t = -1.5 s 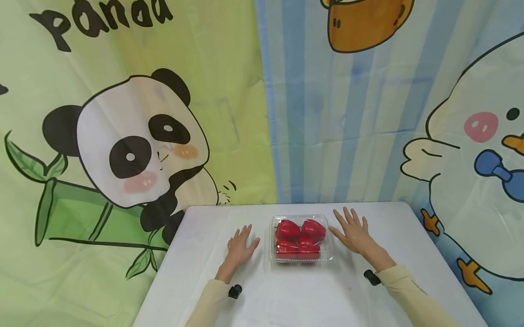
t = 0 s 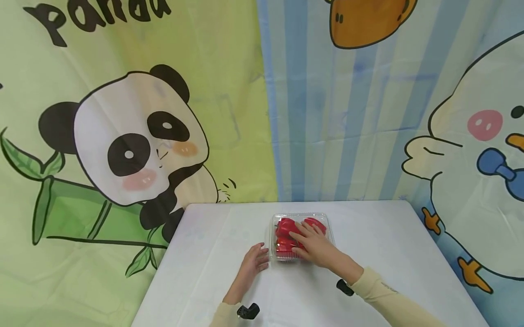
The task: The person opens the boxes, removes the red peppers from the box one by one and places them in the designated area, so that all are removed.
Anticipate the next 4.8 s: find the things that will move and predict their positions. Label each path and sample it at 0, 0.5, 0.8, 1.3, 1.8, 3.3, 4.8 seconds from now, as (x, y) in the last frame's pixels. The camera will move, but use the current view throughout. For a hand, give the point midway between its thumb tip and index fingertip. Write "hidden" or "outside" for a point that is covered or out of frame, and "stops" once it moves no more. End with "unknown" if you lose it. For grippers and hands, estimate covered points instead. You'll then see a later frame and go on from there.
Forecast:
left hand: (260, 246) (265, 255) (266, 255) (267, 254) (267, 253) (268, 256) (267, 249)
right hand: (290, 243) (275, 256) (269, 262) (270, 264) (269, 264) (268, 260) (270, 257)

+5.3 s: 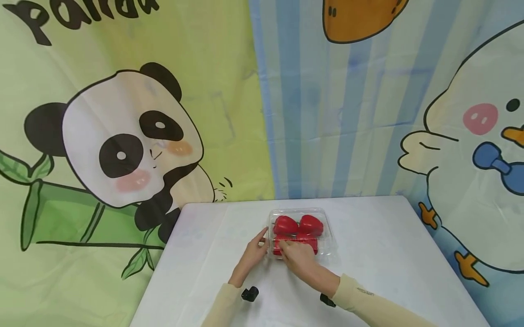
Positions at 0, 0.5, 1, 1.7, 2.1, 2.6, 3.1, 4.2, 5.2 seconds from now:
clear plastic clamshell box: (298, 236) (299, 236) (298, 235) (297, 234) (298, 237) (300, 243) (301, 248) stops
left hand: (266, 236) (267, 227) (268, 222) (269, 221) (268, 226) (270, 233) (271, 239) stops
right hand: (280, 255) (301, 252) (320, 241) (327, 207) (326, 193) (325, 183) (325, 199) (326, 214) (326, 216)

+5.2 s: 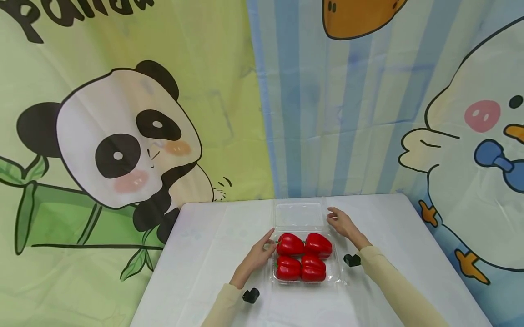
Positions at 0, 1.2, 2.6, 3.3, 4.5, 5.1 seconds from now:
right hand: (327, 215) (323, 222) (312, 242) (312, 248) stops

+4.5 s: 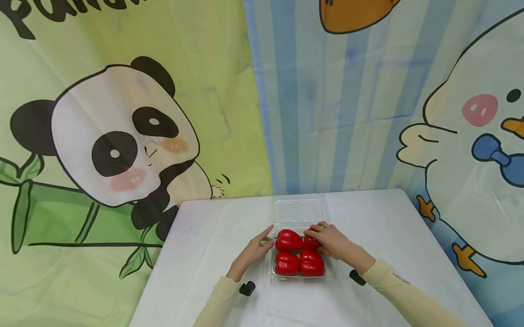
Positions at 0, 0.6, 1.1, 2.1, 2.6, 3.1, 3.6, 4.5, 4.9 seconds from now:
red bell pepper: (315, 240) (316, 239) (315, 239) (314, 235) (316, 235) (318, 234) (317, 232) (321, 227) (323, 224)
right hand: (311, 244) (310, 243) (310, 243) (310, 238) (312, 237) (314, 236) (314, 234) (319, 227) (321, 223)

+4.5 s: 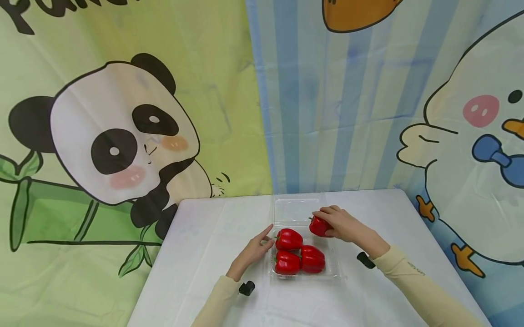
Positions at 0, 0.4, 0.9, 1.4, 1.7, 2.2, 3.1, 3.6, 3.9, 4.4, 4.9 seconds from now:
red bell pepper: (321, 226) (323, 224) (327, 220) (331, 219) (333, 217) (336, 216) (342, 217) (342, 216) (344, 216) stops
right hand: (319, 226) (321, 223) (324, 220) (328, 218) (331, 217) (334, 215) (340, 215) (341, 214) (342, 214) stops

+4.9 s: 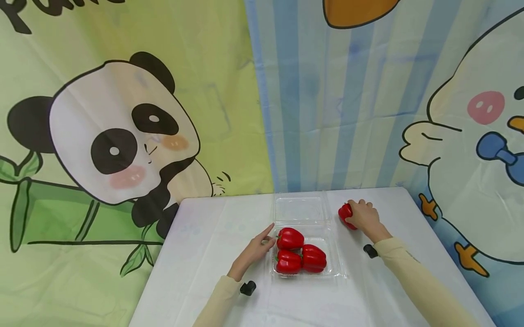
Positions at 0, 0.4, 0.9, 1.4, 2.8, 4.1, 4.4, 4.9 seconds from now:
right hand: (348, 213) (347, 211) (346, 212) (346, 213) (343, 211) (332, 220) (330, 224) (323, 232)

